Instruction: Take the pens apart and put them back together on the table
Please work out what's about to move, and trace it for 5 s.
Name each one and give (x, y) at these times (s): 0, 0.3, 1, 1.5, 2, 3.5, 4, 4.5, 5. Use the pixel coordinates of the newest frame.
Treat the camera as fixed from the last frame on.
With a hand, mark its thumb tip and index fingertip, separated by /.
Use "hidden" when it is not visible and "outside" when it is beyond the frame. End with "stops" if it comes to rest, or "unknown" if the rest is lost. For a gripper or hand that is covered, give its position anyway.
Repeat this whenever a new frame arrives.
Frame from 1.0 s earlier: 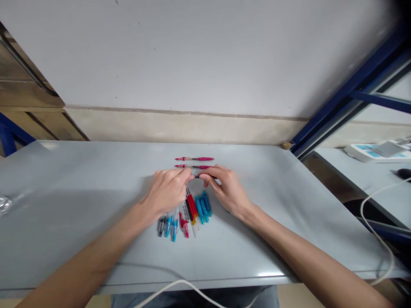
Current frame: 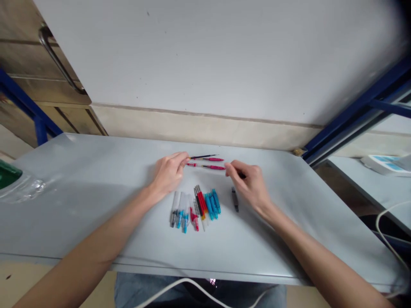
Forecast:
black pen with clear barrel: (187, 159) hidden hidden hidden hidden hidden (190, 161) (182, 167) (174, 175)
grey pen grip section: (241, 175) (220, 192) (215, 201) (214, 209) (244, 180) (235, 208) stops
black ink refill: (202, 157) (203, 159) (205, 162) (205, 163) (207, 163) (231, 156) (208, 189) (206, 199) (206, 199)
left hand: (186, 160)/(187, 167) (188, 163)/(189, 171) (189, 165)/(190, 172) (190, 164)/(191, 172) (191, 165)/(190, 173) (201, 167)/(210, 160) (193, 164)/(195, 158) (187, 166)/(186, 167) (183, 174)/(181, 178)
right hand: (227, 165)/(230, 179) (203, 192)/(203, 193) (200, 206)/(196, 209) (200, 216)/(196, 222) (246, 183)/(242, 188) (240, 147)/(232, 154) (202, 175)/(211, 188) (220, 169)/(220, 176) (218, 170)/(217, 168)

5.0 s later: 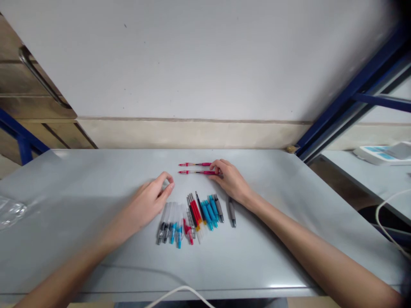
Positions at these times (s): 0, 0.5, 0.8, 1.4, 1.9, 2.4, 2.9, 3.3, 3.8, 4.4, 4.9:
black pen with clear barrel: (165, 186) (161, 232) stops
pink pen with clear barrel: (196, 172) (201, 169) (198, 172) (197, 177) (196, 182) (197, 186) (199, 185) (196, 176) (183, 171) (185, 173) (187, 174)
pink pen grip section: (209, 173) (209, 170) (206, 171) (208, 176) (207, 180) (206, 186) hidden hidden hidden hidden hidden
black ink refill: hidden hidden hidden hidden hidden hidden hidden (204, 176) (190, 169) (191, 170) (192, 172)
left hand: (173, 184)/(172, 187) (197, 177)/(201, 169) (186, 174)/(195, 175) (178, 183)/(190, 184) (183, 185)/(190, 189) (199, 187)/(192, 190) (198, 185)/(192, 192) (183, 181)/(198, 179) (182, 171)/(181, 181) (183, 174)/(182, 183) (183, 175)/(183, 184)
right hand: (211, 175)/(210, 173) (216, 171)/(208, 170) (210, 167)/(209, 179) (205, 177)/(203, 173) (203, 181)/(199, 185) (209, 181)/(206, 191) (213, 182)/(211, 192) (222, 178)/(207, 179) (222, 170)/(219, 176) (199, 197)/(189, 205) (196, 200)/(187, 211)

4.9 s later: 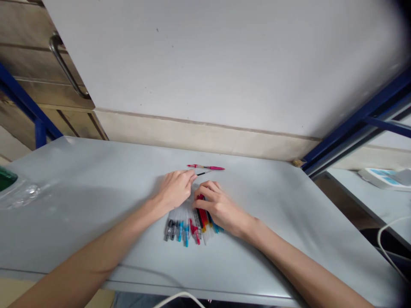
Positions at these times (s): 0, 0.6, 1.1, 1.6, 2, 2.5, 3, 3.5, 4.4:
grey pen grip section: (241, 223) (241, 223) (241, 223) (238, 220) (229, 210) stops
pink pen grip section: hidden (219, 187) (243, 215) (244, 218) (235, 212) (235, 216) stops
black ink refill: (202, 174) (199, 173) (199, 173) (198, 174) (198, 174) (200, 173) (208, 175) (213, 202) (209, 215)
left hand: (193, 176)/(191, 185) (191, 176)/(189, 184) (190, 177)/(188, 185) (190, 177)/(188, 186) (190, 176)/(186, 185) (192, 175)/(189, 184) (202, 178)/(204, 184) (191, 172)/(198, 155) (190, 173)/(196, 157)
right hand: (204, 202)/(195, 211) (219, 186)/(209, 183) (241, 198)/(241, 204) (235, 207)/(235, 206) (230, 196)/(229, 199) (229, 187)/(227, 191) (218, 169)/(214, 170) (213, 175)/(216, 188) (202, 192)/(207, 200)

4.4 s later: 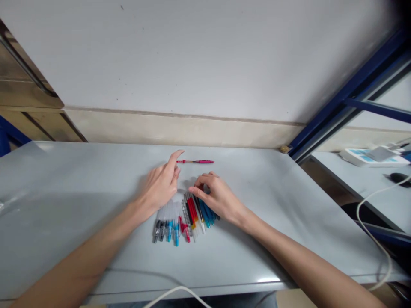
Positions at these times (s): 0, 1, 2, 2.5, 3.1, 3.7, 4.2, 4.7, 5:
pink pen with clear barrel: (195, 162) (194, 161) (194, 170) (193, 172) (193, 175) (194, 176) (192, 171) (190, 174) (185, 170)
pink pen grip section: (206, 162) (207, 161) (207, 171) (202, 172) (205, 175) (202, 178) hidden hidden hidden
left hand: (177, 170)/(182, 152) (164, 192)/(159, 200) (184, 168)/(182, 178) (185, 170)/(182, 180) (188, 173)/(184, 183) (194, 177)/(188, 185) (176, 174)/(194, 171) (189, 175)/(191, 180) (183, 171)/(185, 177)
right hand: (190, 188)/(196, 195) (208, 163)/(204, 152) (205, 170)/(204, 175) (201, 172)/(197, 173) (202, 175)/(196, 175) (207, 175)/(199, 183) (211, 174)/(196, 175) (202, 173)/(197, 177) (214, 164)/(209, 170)

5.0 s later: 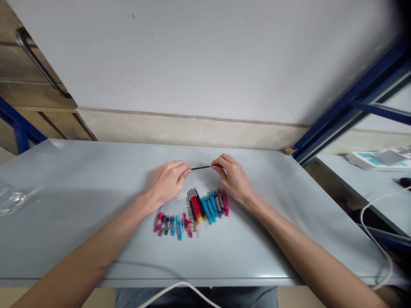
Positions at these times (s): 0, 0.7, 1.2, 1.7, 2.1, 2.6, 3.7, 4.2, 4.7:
pink pen grip section: hidden (202, 201) (201, 209) (201, 211) (201, 213) (209, 187) (231, 203) stops
black ink refill: (200, 168) (196, 164) (196, 164) (197, 165) (196, 165) (196, 165) (199, 161) (205, 167) (220, 181)
left hand: (188, 170)/(189, 176) (183, 167)/(184, 173) (182, 168)/(184, 173) (183, 168)/(185, 175) (183, 169)/(185, 175) (184, 168)/(185, 175) (187, 167)/(188, 174) (194, 170)/(196, 178) (188, 170)/(197, 162)
right hand: (217, 164)/(212, 169) (189, 209)/(189, 208) (192, 220)/(192, 227) (191, 226)/(192, 231) (191, 227)/(191, 233) (199, 188)/(194, 191) (227, 182)/(229, 189) (213, 168)/(207, 163) (222, 156)/(218, 171)

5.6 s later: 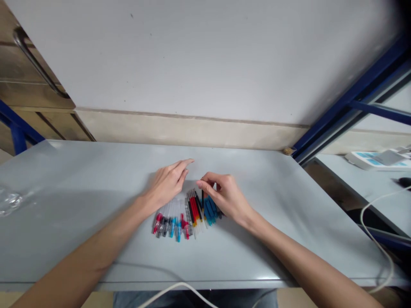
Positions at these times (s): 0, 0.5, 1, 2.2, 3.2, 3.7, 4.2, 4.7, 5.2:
black ink refill: (203, 199) (202, 209) (193, 220) (187, 230) (188, 221) (187, 215) stops
right hand: (197, 182)/(202, 194) (194, 189)/(202, 197) (193, 211)/(202, 206) (188, 252)/(189, 224) (195, 239)/(208, 247) (198, 239)/(204, 250) (206, 222)/(212, 232) (206, 219)/(212, 231) (203, 199)/(207, 203)

